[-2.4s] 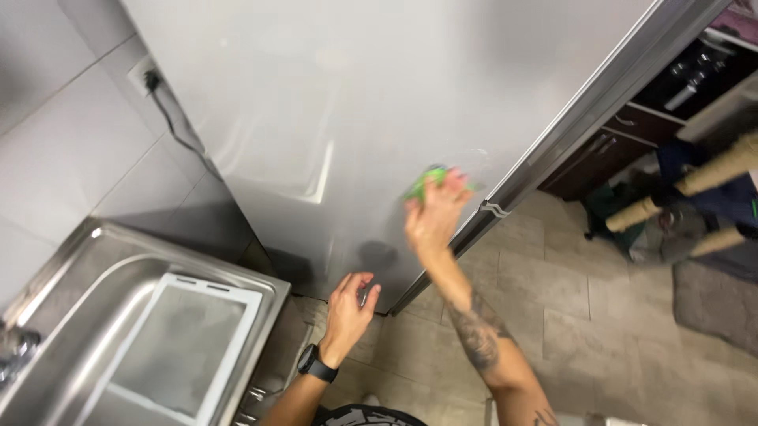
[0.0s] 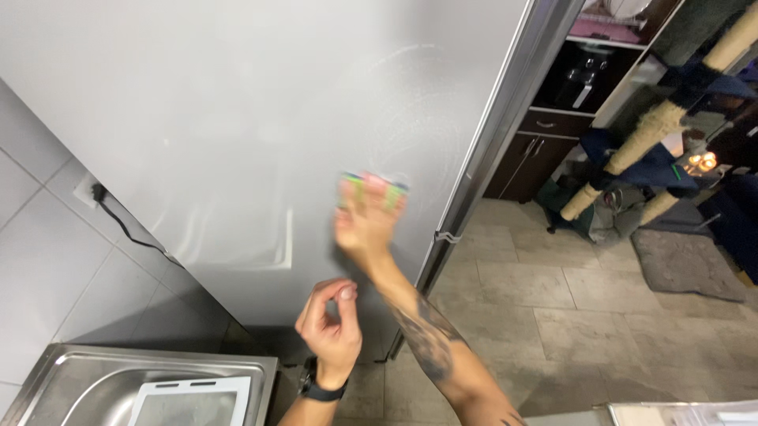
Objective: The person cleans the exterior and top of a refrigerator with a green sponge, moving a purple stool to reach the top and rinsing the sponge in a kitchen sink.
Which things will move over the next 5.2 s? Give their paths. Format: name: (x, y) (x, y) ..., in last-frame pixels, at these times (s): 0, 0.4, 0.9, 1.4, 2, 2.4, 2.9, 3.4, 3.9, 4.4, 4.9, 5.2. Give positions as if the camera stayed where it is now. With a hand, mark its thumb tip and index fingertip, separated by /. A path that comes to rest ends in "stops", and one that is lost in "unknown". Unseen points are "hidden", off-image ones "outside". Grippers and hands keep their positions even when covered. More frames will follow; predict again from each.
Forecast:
green sponge: (373, 191) (395, 47) outside outside (254, 22) (268, 136) (64, 126) (128, 157) (178, 180) (337, 193) (333, 225) (182, 231)
left hand: (344, 286)/(352, 287) (362, 299)/(371, 299) (336, 304)/(346, 305) (293, 318)/(302, 316) (239, 346)/(248, 340) (205, 370)/(215, 366) (191, 363)/(202, 357) (205, 329)/(209, 326) (205, 324)/(212, 318) (252, 298)/(258, 295) (244, 305)/(252, 306) (170, 346)/(180, 343)
right hand: (340, 201)/(345, 173) (342, 81)/(363, 25) (290, 47)/outside outside (172, 37)/(165, 4) (238, 178)/(223, 130) (70, 181)/outside (347, 80)/(358, 54) (174, 216)/(142, 187) (312, 225)/(302, 193) (300, 244)/(305, 224) (199, 253)/(151, 241)

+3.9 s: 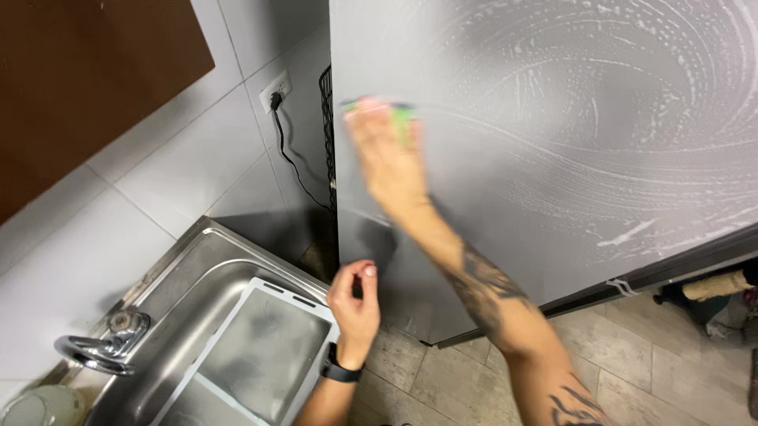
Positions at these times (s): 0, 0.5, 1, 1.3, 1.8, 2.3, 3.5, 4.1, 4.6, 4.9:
green sponge: (385, 120) (527, 189) (499, 217) (357, 167) (558, 228) (616, 256) (381, 214) (348, 224) (348, 225) (389, 221)
left hand: (366, 265)/(370, 262) (405, 258)/(410, 257) (392, 260)/(395, 262) (325, 269)/(330, 269) (441, 272)/(445, 274) (431, 279)/(434, 281) (379, 289)/(375, 281) (381, 314)/(370, 311) (398, 363)/(396, 347) (420, 383)/(410, 379)
right hand: (366, 152)/(354, 116) (481, 209)/(492, 175) (454, 222)/(474, 206) (362, 192)/(332, 166) (507, 241)/(519, 216) (551, 253)/(589, 241) (383, 234)/(359, 217) (358, 242)/(333, 227) (358, 248)/(337, 234) (391, 248)/(369, 233)

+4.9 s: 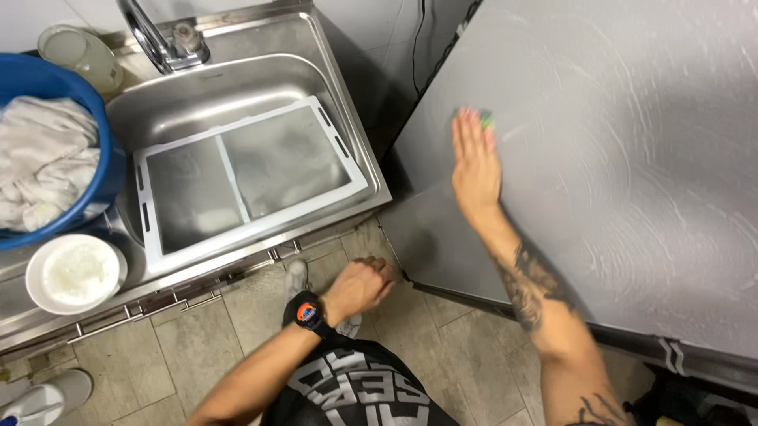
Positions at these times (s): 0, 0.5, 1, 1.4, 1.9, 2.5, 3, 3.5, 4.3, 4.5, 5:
green sponge: (481, 123) (463, 175) (471, 188) (478, 206) (451, 187) (409, 160) (427, 177) (465, 217) (490, 288) (543, 300) (509, 302)
left hand: (390, 286)/(384, 277) (373, 284)/(370, 276) (432, 237)/(437, 209) (468, 234)/(477, 195) (451, 208)/(449, 186) (415, 177)/(409, 156) (434, 198)/(431, 174) (472, 245)/(475, 218) (490, 320)/(509, 304) (526, 337)/(556, 319) (497, 337)/(525, 316)
right hand: (460, 152)/(452, 121) (452, 197)/(443, 167) (455, 199)/(455, 175) (478, 261)/(483, 238) (485, 296)/(503, 296) (471, 284)/(491, 290) (467, 281)/(488, 287) (470, 304)/(488, 309) (486, 317)/(510, 327) (485, 317)/(511, 326) (484, 324)/(510, 319)

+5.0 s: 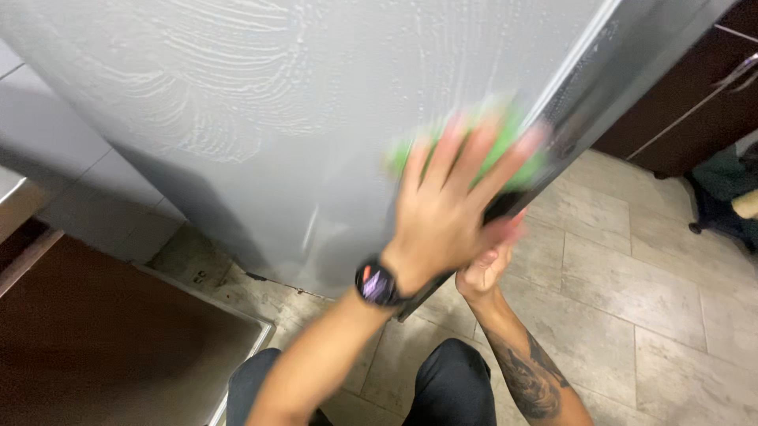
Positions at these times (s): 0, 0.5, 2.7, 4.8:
green sponge: (480, 151) (365, 221) (237, 232) (293, 246)
left hand: (533, 239)/(534, 142) (403, 255)/(387, 209) (242, 250)/(228, 233) (293, 255)/(284, 252)

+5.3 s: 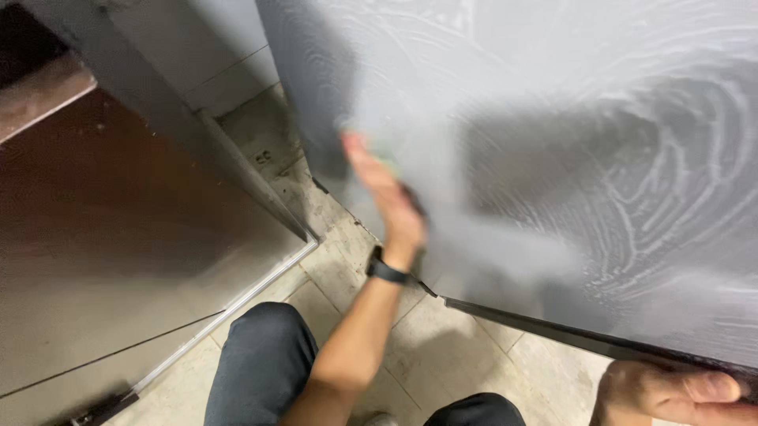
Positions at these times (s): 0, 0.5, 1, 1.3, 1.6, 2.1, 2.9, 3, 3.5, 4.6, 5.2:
green sponge: (377, 160) (414, 264) (445, 295) (461, 214) (507, 298) hidden hidden hidden hidden hidden hidden
left hand: (392, 207)/(359, 160) (399, 263)/(418, 251) (419, 279)/(435, 286) (476, 276)/(442, 221) (537, 354)/(541, 305) unknown
right hand: (737, 391)/(742, 408) (738, 414)/outside (727, 412)/outside (699, 387)/outside (664, 366)/outside outside unknown

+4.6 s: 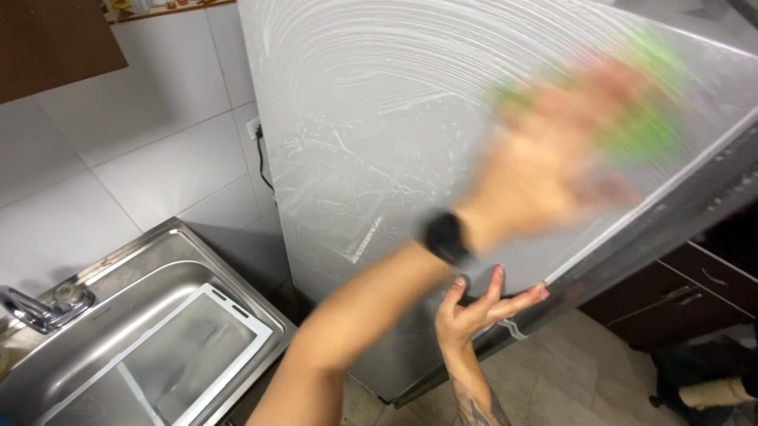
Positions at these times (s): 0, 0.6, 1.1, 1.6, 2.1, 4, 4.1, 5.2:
green sponge: (604, 104) (444, 158) (418, 252) (316, 222) (292, 178) (565, 223) (590, 188) hidden
left hand: (619, 190)/(615, 87) (461, 204)/(453, 139) (441, 282)/(419, 233) (319, 231)/(310, 217) (302, 205)/(288, 175) (318, 294)/(366, 293) (322, 296)/(370, 295) (299, 419)/(330, 397)
right hand: (463, 283)/(498, 270) (456, 286)/(490, 271) (458, 302)/(489, 276) (452, 324)/(487, 277) (478, 342)/(509, 293) (540, 238)/(553, 203) (521, 203)/(564, 164) (470, 191)/(489, 214)

